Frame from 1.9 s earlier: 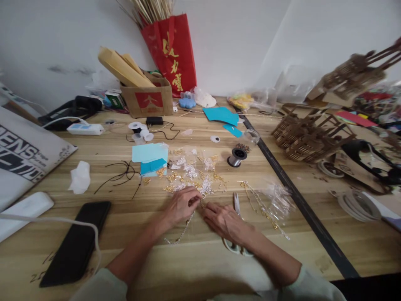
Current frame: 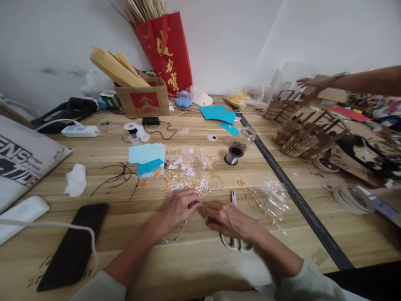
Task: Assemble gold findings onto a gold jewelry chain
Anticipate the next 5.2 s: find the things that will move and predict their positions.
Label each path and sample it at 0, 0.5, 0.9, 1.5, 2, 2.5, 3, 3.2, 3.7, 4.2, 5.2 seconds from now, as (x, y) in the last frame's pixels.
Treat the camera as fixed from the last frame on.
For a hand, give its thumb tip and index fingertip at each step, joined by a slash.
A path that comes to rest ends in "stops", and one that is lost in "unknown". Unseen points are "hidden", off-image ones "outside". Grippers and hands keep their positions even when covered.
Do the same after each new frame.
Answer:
white-handled scissors: (236, 226) (236, 226) (236, 226) (236, 218) (247, 231) (243, 237) (224, 234) (219, 232) (218, 230) (218, 231) (238, 237)
right hand: (209, 221)/(208, 221) (211, 216)/(213, 220) (214, 203)/(213, 205) (235, 232)/(230, 218) (253, 238)/(242, 214) (248, 252)/(232, 224) (221, 242)/(218, 234) (217, 239)/(215, 233) (216, 236)/(213, 228) (217, 236)/(214, 231) (242, 233)/(240, 228)

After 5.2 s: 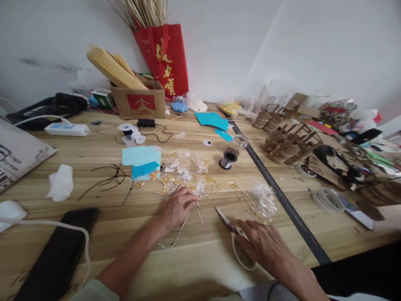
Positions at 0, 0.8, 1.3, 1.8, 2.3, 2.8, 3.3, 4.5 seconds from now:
gold beaded jewelry chain: (184, 223) (186, 220) (187, 218) (188, 219) (191, 210) (191, 208) (192, 206) (186, 208)
left hand: (195, 201)/(199, 203) (187, 204)/(201, 203) (196, 196)/(196, 200) (194, 195)/(194, 199) (200, 225)/(200, 230) (202, 226)/(202, 231) (195, 212)/(187, 226) (192, 213)/(184, 226)
right hand: (238, 235)/(236, 229) (204, 240)/(199, 225) (201, 250)/(202, 238) (205, 220)/(204, 223) (204, 222)/(204, 226) (204, 222)/(203, 226) (206, 217)/(204, 220) (220, 173)/(220, 176)

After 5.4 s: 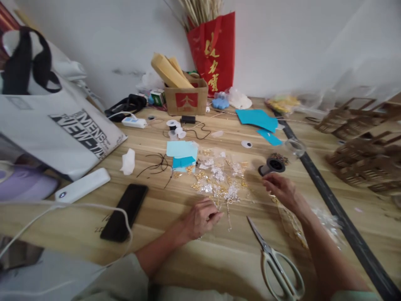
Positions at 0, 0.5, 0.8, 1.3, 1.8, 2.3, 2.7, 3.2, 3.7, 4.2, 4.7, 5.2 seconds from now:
left hand: (222, 214)/(214, 223) (221, 213)/(212, 223) (221, 208)/(212, 219) (235, 212)/(224, 223) (224, 202)/(216, 213) (221, 199)/(213, 210) (221, 200)/(213, 211) (220, 200)/(212, 211) (221, 200)/(212, 211) (224, 204)/(222, 211) (228, 213)/(235, 215) (227, 208)/(229, 216)
right hand: (262, 182)/(263, 182) (252, 179)/(254, 183) (264, 179)/(262, 182) (254, 177)/(253, 179) (263, 179)/(261, 180) (260, 178)/(258, 180) (259, 178)/(257, 180) (284, 174)/(285, 179) (297, 191)/(295, 193) (276, 206)/(275, 215) (241, 218)/(234, 216) (238, 215)/(235, 217)

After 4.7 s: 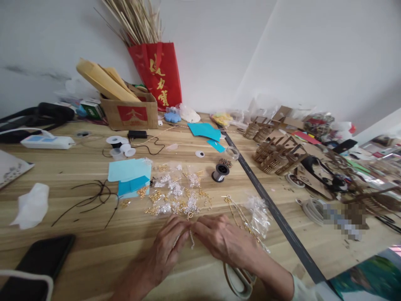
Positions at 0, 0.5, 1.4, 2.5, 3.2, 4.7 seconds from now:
gold beaded jewelry chain: (182, 232) (180, 232) (178, 237) (176, 242) (171, 250) (175, 248)
left hand: (187, 233)/(193, 232) (184, 228)/(187, 236) (188, 233)/(186, 243) (186, 232)/(185, 240) (169, 219)/(169, 224) (162, 271)/(158, 275)
right hand: (198, 233)/(192, 234) (194, 232)/(193, 235) (195, 239)/(195, 236) (191, 234)/(188, 239) (210, 243)/(206, 250) (190, 253)/(193, 258)

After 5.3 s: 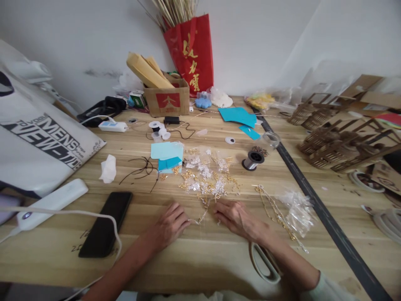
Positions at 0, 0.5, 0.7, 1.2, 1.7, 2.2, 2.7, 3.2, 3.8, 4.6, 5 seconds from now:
gold beaded jewelry chain: (203, 217) (203, 217) (203, 217) (197, 218) (205, 207) (204, 203) (209, 201) (212, 207) stops
left hand: (190, 220)/(186, 226) (186, 228)/(183, 233) (184, 228)/(183, 234) (172, 233)/(167, 236) (202, 235)/(213, 214) (194, 229)/(204, 206) (211, 213)/(214, 202) (215, 206)/(211, 213) (214, 208)/(212, 214) (211, 208)/(210, 214) (211, 207)/(211, 213)
right hand: (216, 213)/(217, 219) (219, 210)/(219, 216) (220, 209)/(221, 215) (222, 207)/(223, 213) (225, 203)/(224, 208) (224, 201)/(223, 204) (230, 199)/(227, 201) (221, 210)/(218, 213) (219, 211)/(216, 213) stops

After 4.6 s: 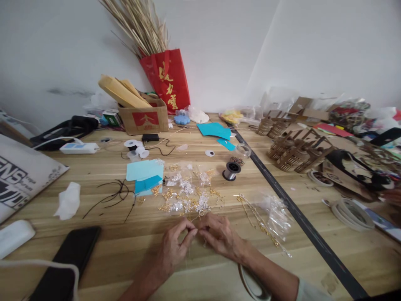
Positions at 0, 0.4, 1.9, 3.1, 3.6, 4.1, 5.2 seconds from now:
gold beaded jewelry chain: (194, 231) (193, 230) (195, 231) (180, 232) (181, 230) hidden (183, 229)
left hand: (195, 229)/(194, 237) (194, 228)/(195, 235) (196, 228)/(195, 235) (206, 245)/(203, 250) (204, 245)/(203, 251) unknown
right hand: (202, 232)/(198, 233) (202, 233)/(200, 236) (203, 230)/(200, 232) (211, 222)/(214, 225) (211, 229)/(213, 231) (211, 234)/(210, 235) (210, 228)/(211, 231)

